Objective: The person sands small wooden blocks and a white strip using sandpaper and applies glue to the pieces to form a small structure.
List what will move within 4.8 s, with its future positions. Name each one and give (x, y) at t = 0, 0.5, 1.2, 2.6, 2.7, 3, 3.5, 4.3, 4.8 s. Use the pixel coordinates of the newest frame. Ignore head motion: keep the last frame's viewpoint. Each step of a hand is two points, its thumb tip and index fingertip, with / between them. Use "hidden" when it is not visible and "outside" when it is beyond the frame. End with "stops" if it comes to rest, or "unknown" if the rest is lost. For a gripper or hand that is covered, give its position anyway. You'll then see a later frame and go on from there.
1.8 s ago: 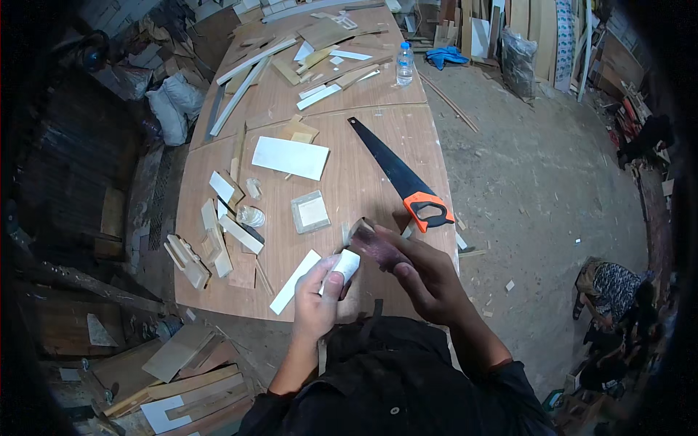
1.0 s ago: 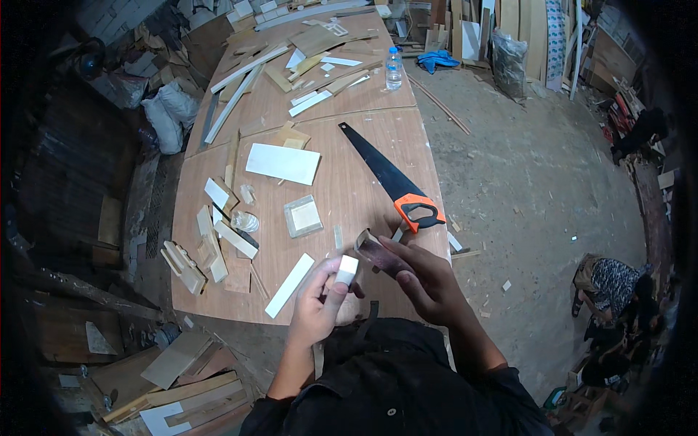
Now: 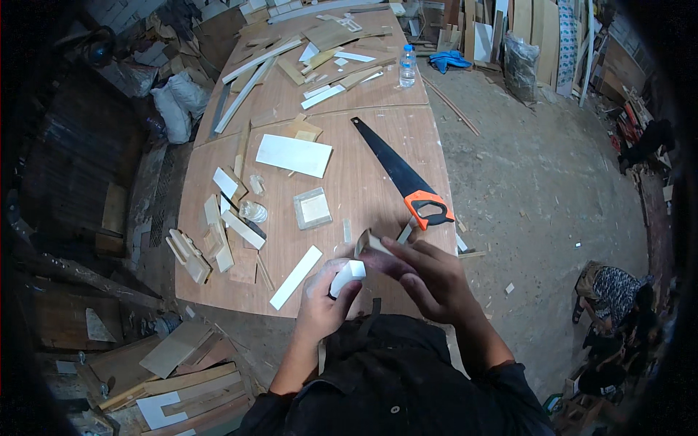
reddish sandpaper-wrapped sanding block: (381, 255) (391, 260) (402, 268) (372, 260) (376, 277) (373, 275) (374, 276) (351, 266) (314, 268)
small narrow white wooden block: (347, 277) (324, 275) (326, 284) (360, 284) (350, 288) hidden hidden hidden hidden
left hand: (359, 282)/(350, 269) (335, 273)/(336, 272) (316, 275)/(339, 287) (368, 282)/(365, 269) (360, 285)/(358, 273) (373, 299)/(377, 286) (372, 296)/(379, 284) (355, 293)/(362, 285) (316, 279)/(321, 276)
right hand: (398, 276)/(388, 236) (403, 281)/(395, 245) (414, 286)/(405, 255) (393, 281)/(381, 247) (392, 292)/(380, 258) (392, 295)/(379, 256) (393, 293)/(379, 258) (370, 287)/(355, 254) (329, 278)/(312, 250)

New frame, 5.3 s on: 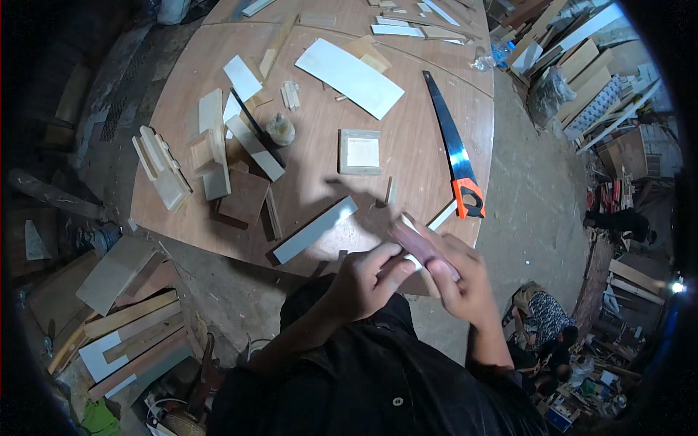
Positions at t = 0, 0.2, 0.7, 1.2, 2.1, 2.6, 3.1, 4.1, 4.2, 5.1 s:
reddish sandpaper-wrapped sanding block: (420, 245) (408, 237) (572, 234) (419, 225) (442, 217) (442, 217) (410, 224) (401, 247) (390, 228) (437, 230)
small narrow white wooden block: (409, 264) (394, 251) (169, 244) (306, 222) (319, 393) (309, 218) (368, 243) (362, 247) (366, 245) (358, 225)
left hand: (410, 262)/(403, 257) (395, 253)/(388, 250) (157, 236)/(183, 235) (284, 207)/(315, 226) (272, 415)/(340, 366) (287, 199)/(320, 211) (361, 249)/(363, 234) (365, 250)/(363, 237) (369, 251)/(366, 237) (354, 234)/(357, 245)
right hand: (432, 263)/(422, 227) (419, 258)/(413, 219) (586, 259)/(564, 227) (458, 233)/(414, 210) (478, 235)/(432, 202) (475, 231)/(432, 198) (416, 250)/(414, 202) (405, 258)/(398, 213) (398, 249)/(392, 204) (445, 248)/(440, 208)

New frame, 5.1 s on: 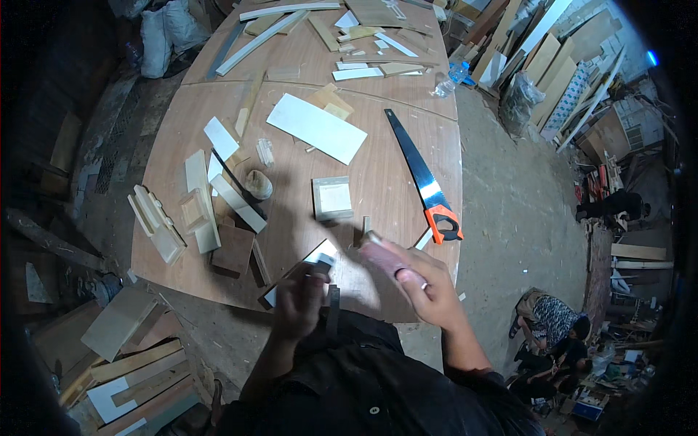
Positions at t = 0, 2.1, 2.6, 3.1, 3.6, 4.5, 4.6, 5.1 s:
reddish sandpaper-wrapped sanding block: (388, 261) (382, 332) (369, 308) (347, 295) (359, 267) (316, 294) (305, 304) (303, 312)
small narrow white wooden block: (323, 265) (301, 291) (327, 311) (317, 295) (323, 278) (328, 294) stops
left hand: (319, 273)/(326, 282) (300, 297)/(307, 302) (352, 319)/(331, 295) (329, 293)/(326, 291) (334, 278)/(322, 282) (310, 294)/(311, 282) (299, 303)/(297, 291) (292, 313)/(287, 300)
right hand: (398, 275)/(388, 241) (382, 360)/(386, 300) (375, 321)/(371, 298) (355, 288)/(352, 284) (375, 271)/(376, 268) (335, 310)/(325, 304) (323, 301)/(312, 288) (321, 272)/(312, 252)

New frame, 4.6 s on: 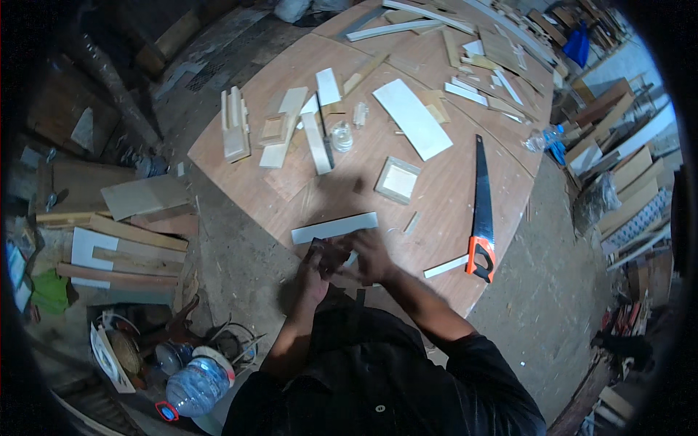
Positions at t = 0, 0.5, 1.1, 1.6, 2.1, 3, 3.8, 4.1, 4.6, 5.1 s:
reddish sandpaper-wrapped sanding block: (325, 255) (320, 257) (345, 241) (350, 237) (325, 252) (307, 248) (341, 269) (352, 291) (343, 260) (341, 260)
long white wooden strip: (335, 228) (333, 229) (356, 216) (402, 208) (326, 226) (318, 217) (363, 202) (334, 236) (381, 211) (344, 243)
left hand: (320, 250)/(325, 240) (311, 251)/(313, 240) (323, 234)/(344, 222) (316, 235)/(341, 222) (295, 243)/(332, 226) (275, 249)/(300, 230) (297, 252)/(334, 238) (348, 276)/(364, 263) (350, 268)/(354, 250) (337, 265)/(346, 246)
right hand: (343, 258)/(341, 240) (355, 239)/(357, 218) (386, 266)/(386, 244) (416, 266)/(416, 245) (367, 272)/(359, 254) (355, 264)/(342, 241) (364, 267)/(376, 221) (376, 283)/(372, 233) (392, 269)/(399, 231) (379, 290)/(374, 268)

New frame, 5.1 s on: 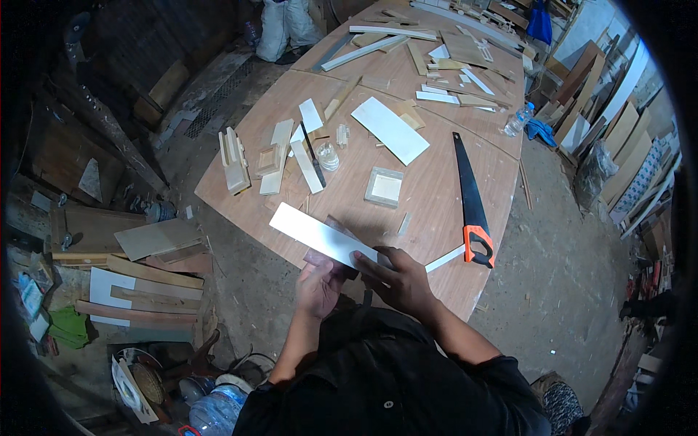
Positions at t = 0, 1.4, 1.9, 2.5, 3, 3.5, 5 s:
reddish sandpaper-wrapped sanding block: (333, 257) (289, 274) (296, 273) (300, 271) (301, 289) (300, 263) (289, 239)
long white wooden strip: (329, 239) (296, 214) (291, 225) (293, 226) (281, 259) (295, 232) (351, 215)
left hand: (329, 261)/(335, 246) (273, 280)/(283, 257) (271, 281)/(291, 266) (281, 283)/(293, 262) (277, 278)/(287, 258) (283, 269)/(294, 252) (276, 229)/(286, 229)
right hand: (369, 278)/(357, 255) (349, 265)/(334, 242) (338, 273)/(327, 256) (352, 266)/(328, 253) (342, 270)/(334, 240) (343, 264)/(322, 247) (364, 243)/(372, 227)

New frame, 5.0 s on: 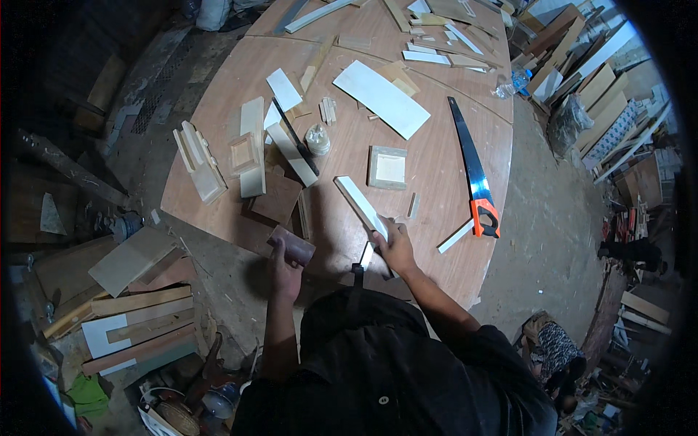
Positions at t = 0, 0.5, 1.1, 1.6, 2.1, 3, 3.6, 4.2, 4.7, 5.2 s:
reddish sandpaper-wrapped sanding block: (292, 246) (296, 233) (291, 230) (359, 250) (388, 249) (401, 265) (409, 265) (423, 267) (430, 277) (429, 264)
small wide white-faced wooden block: (398, 269) (398, 269) (389, 251) (390, 242) (409, 266) (441, 281) (444, 273) (459, 279) (450, 271) (441, 253)
left hand: (277, 241)/(284, 234) (305, 236)/(290, 226) (296, 230)/(286, 219) (363, 260)/(367, 241) (388, 252)/(381, 221) (403, 275)/(409, 269) (425, 278)/(421, 259) (421, 263)/(425, 245) (437, 282)/(433, 254) (429, 268)/(414, 248)
right hand: (376, 234)/(381, 215) (368, 238)/(372, 215) (387, 261)/(397, 238) (395, 251)/(390, 231) (402, 276)/(400, 240) (430, 289)/(443, 274) (440, 280)/(442, 267) (459, 277)/(452, 255) (442, 269)/(436, 243) (436, 281)/(433, 251)

